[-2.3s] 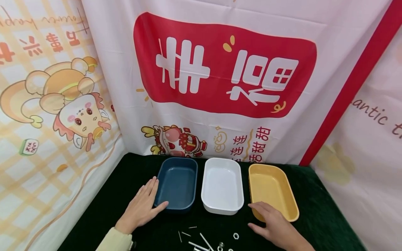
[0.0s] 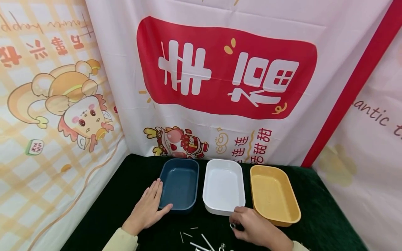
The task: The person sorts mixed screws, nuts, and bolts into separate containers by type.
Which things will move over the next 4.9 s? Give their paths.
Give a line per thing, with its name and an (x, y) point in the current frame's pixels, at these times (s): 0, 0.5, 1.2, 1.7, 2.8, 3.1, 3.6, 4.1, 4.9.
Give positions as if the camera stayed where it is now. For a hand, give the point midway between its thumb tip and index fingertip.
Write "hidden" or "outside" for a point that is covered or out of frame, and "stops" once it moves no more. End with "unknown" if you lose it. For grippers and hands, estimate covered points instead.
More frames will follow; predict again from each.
silver hex nut: (232, 225) (218, 210) (199, 188) (189, 182) (186, 190) stops
right hand: (228, 227) (214, 212) (193, 190) (183, 183) (206, 185) (215, 196) (225, 221) (224, 243) outside

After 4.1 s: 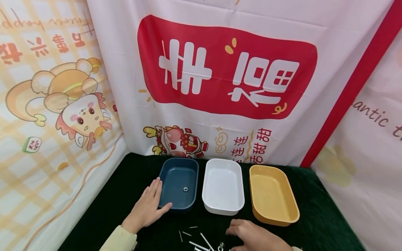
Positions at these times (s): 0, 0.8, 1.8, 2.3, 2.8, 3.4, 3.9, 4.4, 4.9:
silver hex nut: (231, 250) (231, 249) (233, 248) (231, 231) (224, 211) (212, 199) (201, 189) (191, 186) (175, 201)
right hand: (224, 242) outside (225, 250) (226, 232) (219, 213) (208, 201) (197, 191) (184, 187) (175, 186)

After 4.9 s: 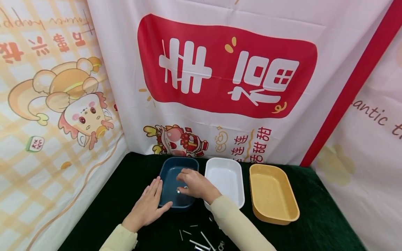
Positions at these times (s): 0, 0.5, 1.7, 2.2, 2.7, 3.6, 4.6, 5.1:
silver hex nut: (222, 243) (222, 243) (222, 243) (222, 243) (222, 243) (223, 242) (227, 233) (223, 218)
right hand: (175, 185) (184, 182) (214, 223) (217, 241) (216, 245) (217, 245) (222, 234) (218, 221)

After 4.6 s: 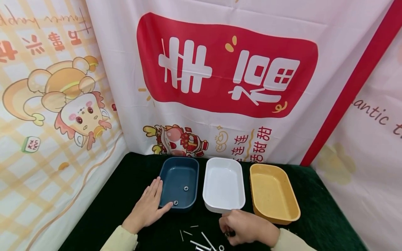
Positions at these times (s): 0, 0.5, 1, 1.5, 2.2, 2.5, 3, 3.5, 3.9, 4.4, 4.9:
silver hex nut: (227, 234) (223, 219) (214, 203) (205, 189) (194, 177) (186, 179) (178, 194) stops
right hand: (222, 235) (218, 221) (211, 205) (202, 191) (188, 178) (181, 180) (175, 181) (184, 184) (193, 193) (209, 207) (212, 225)

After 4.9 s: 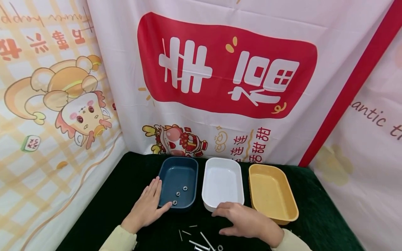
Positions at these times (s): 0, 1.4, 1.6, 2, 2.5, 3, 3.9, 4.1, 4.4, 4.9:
silver hex nut: (220, 248) (220, 248) (220, 247) (221, 247) (220, 239) (214, 225) (199, 193) (197, 186) (193, 179) (189, 175)
right hand: (212, 224) (214, 248) (213, 250) (213, 249) (216, 241) (210, 227) (194, 195) (192, 189) (187, 182) (184, 175)

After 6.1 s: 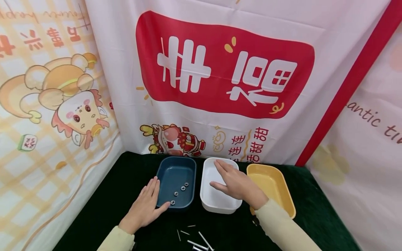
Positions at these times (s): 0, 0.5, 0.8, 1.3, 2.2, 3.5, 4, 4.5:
right hand: (209, 172) (227, 180) (230, 186) unknown

